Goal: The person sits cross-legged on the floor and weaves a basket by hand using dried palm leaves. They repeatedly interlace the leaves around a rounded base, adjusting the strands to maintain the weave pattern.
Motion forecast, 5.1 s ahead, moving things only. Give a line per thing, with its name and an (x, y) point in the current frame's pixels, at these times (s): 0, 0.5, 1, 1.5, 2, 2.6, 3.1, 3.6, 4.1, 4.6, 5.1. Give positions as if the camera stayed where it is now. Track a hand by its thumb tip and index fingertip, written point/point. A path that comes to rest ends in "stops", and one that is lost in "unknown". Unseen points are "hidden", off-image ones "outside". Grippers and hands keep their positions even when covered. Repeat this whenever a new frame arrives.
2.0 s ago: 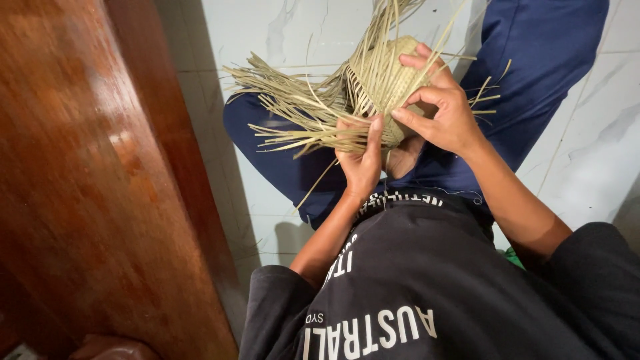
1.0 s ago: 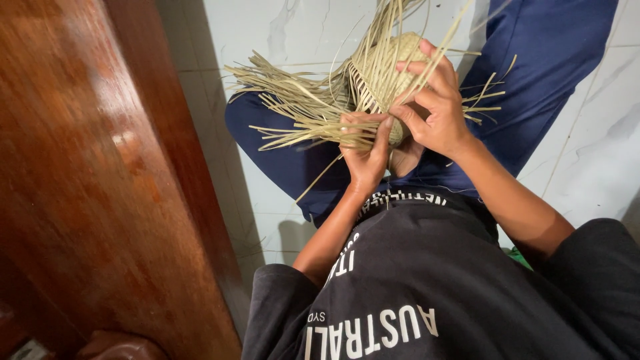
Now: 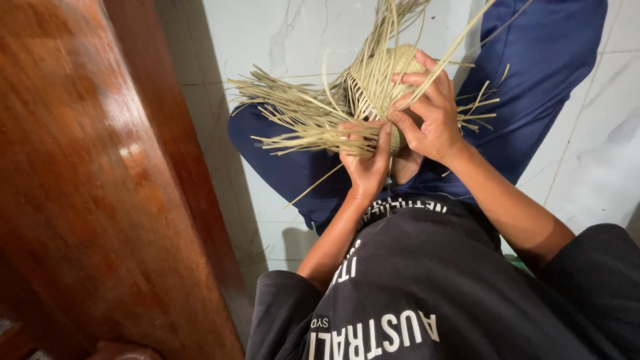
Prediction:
left hand: (388, 125)/(384, 122) (387, 127)/(385, 122) (384, 126)/(386, 120) (386, 125)/(385, 119) (386, 127)/(386, 121) (385, 127)/(384, 121) (386, 127)/(387, 123) (382, 131)/(389, 138) (385, 130)/(375, 122) (384, 124)/(381, 120) (383, 127)/(383, 123)
right hand: (388, 111)/(394, 110) (396, 108)/(396, 107) (391, 106)/(395, 108) (420, 98)/(412, 105) (451, 119)/(463, 30) (424, 105)/(428, 91) (397, 113)/(403, 114) (409, 120)/(407, 115) (366, 124)/(370, 123) (394, 90)/(412, 94) (394, 102)/(395, 95)

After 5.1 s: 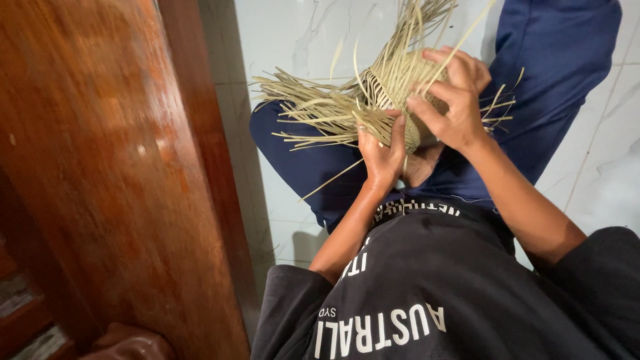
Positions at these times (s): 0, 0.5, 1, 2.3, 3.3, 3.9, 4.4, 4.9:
left hand: (399, 118)/(399, 115) (401, 118)/(404, 109) (401, 118)/(386, 106) (398, 112)/(399, 104) (393, 110)/(386, 106) (393, 109)/(390, 104) (394, 109)/(391, 103) (395, 112)/(400, 106)
right hand: (411, 96)/(412, 90) (418, 107)/(423, 104) (377, 104)/(382, 102) (410, 100)/(420, 96) (395, 92)/(411, 91) (397, 97)/(419, 100) (401, 97)/(414, 99) (411, 78)/(418, 80)

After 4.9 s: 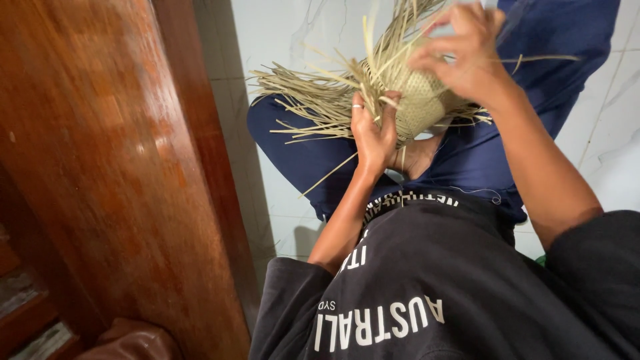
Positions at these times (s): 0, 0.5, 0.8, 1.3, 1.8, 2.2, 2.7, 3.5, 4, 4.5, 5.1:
left hand: (392, 101)/(397, 94) (389, 96)/(384, 94) (388, 93)/(381, 90) (387, 93)/(383, 85) (389, 94)/(393, 90) (388, 92)/(370, 76) (385, 88)/(376, 81) (388, 89)/(391, 84) (385, 82)/(377, 70) (383, 81)/(368, 66) (383, 81)/(383, 72)
right hand: (408, 66)/(415, 68) (396, 77)/(389, 74) (391, 76)/(416, 73) (389, 75)/(401, 73) (419, 51)/(415, 59) (366, 78)/(373, 78) (390, 65)/(414, 65) (404, 66)/(407, 66) (385, 62)/(387, 59) (399, 43)/(415, 41) (394, 69)/(409, 66)

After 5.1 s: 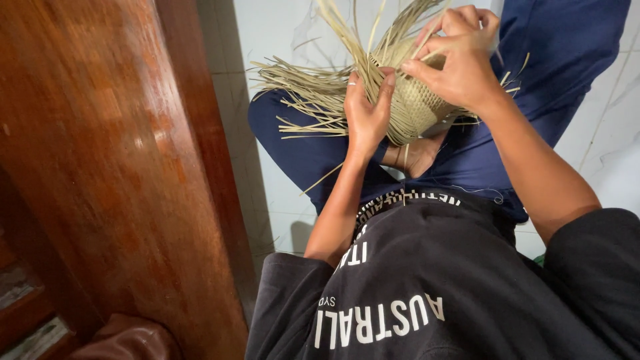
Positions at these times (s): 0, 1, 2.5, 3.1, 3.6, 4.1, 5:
left hand: (390, 77)/(389, 68) (385, 71)/(377, 61) (386, 69)/(373, 57) (384, 70)/(368, 56) (386, 69)/(382, 63) (386, 66)/(385, 57) (384, 62)/(371, 49)
right hand: (400, 65)/(416, 62) (386, 60)/(405, 56) (389, 51)/(382, 47) (415, 22)/(423, 25) (410, 16)/(436, 48) (398, 53)/(408, 52) (387, 59)/(391, 50)

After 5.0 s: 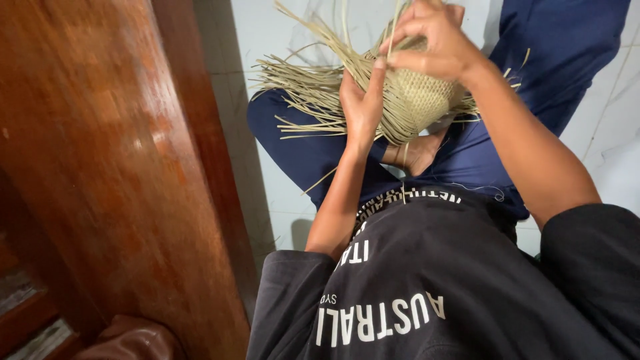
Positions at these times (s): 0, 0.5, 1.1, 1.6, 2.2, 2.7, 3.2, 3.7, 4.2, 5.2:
left hand: (380, 62)/(367, 50) (380, 67)/(364, 55) (382, 66)/(384, 63) (380, 60)/(374, 54) (379, 62)/(366, 50) (381, 61)/(385, 55) (379, 56)/(368, 44) (377, 58)/(362, 45) (377, 58)/(380, 53) (372, 53)/(339, 56)
right hand: (383, 59)/(388, 50) (404, 21)/(414, 28) (393, 49)/(392, 50) (388, 44)/(377, 36) (389, 26)/(401, 34) (393, 47)/(393, 48) (379, 38)/(373, 39) (391, 34)/(407, 36) (386, 41)/(403, 41) (377, 43)/(389, 42)

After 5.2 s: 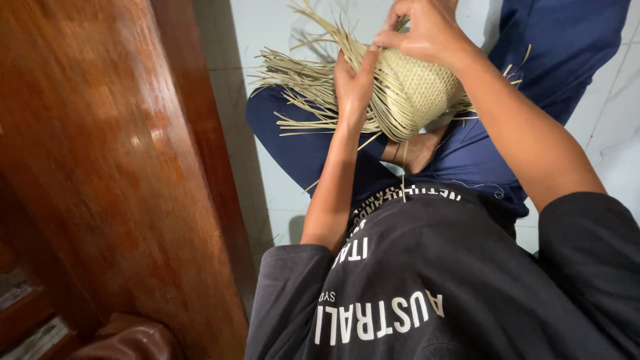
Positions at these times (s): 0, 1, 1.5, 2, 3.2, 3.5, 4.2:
left hand: (373, 47)/(339, 51) (375, 49)/(367, 39) (370, 46)/(338, 53) (372, 49)/(335, 54) (371, 44)/(336, 52) (367, 45)/(341, 51) (365, 38)/(360, 30)
right hand: (378, 38)/(390, 37) (376, 29)/(376, 29) (373, 40)/(383, 38) unknown

